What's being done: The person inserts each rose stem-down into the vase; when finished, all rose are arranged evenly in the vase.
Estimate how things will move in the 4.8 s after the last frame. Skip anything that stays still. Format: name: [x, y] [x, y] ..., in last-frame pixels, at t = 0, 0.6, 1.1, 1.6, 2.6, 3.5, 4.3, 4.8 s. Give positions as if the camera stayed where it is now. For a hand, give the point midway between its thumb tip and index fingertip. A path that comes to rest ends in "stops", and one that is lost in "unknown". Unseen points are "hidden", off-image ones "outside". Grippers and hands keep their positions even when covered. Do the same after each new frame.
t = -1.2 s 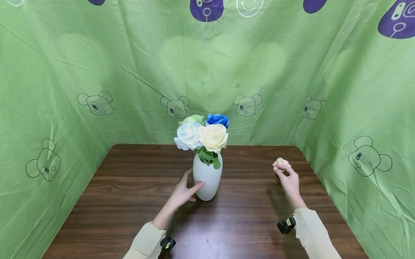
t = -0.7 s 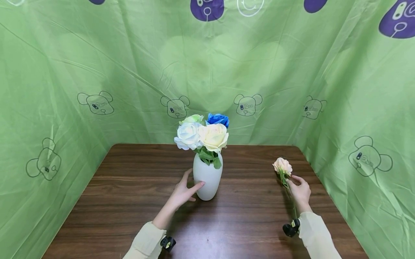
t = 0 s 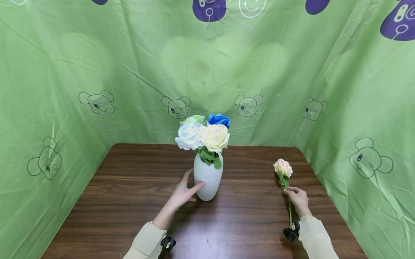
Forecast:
peach rose: [285, 181] [272, 173] [265, 158] [264, 144] [273, 109] [237, 120] [234, 126] [237, 131]
right hand: [287, 192] [272, 182] [265, 171] [263, 158] [261, 123] [229, 141] [220, 149] [227, 141]

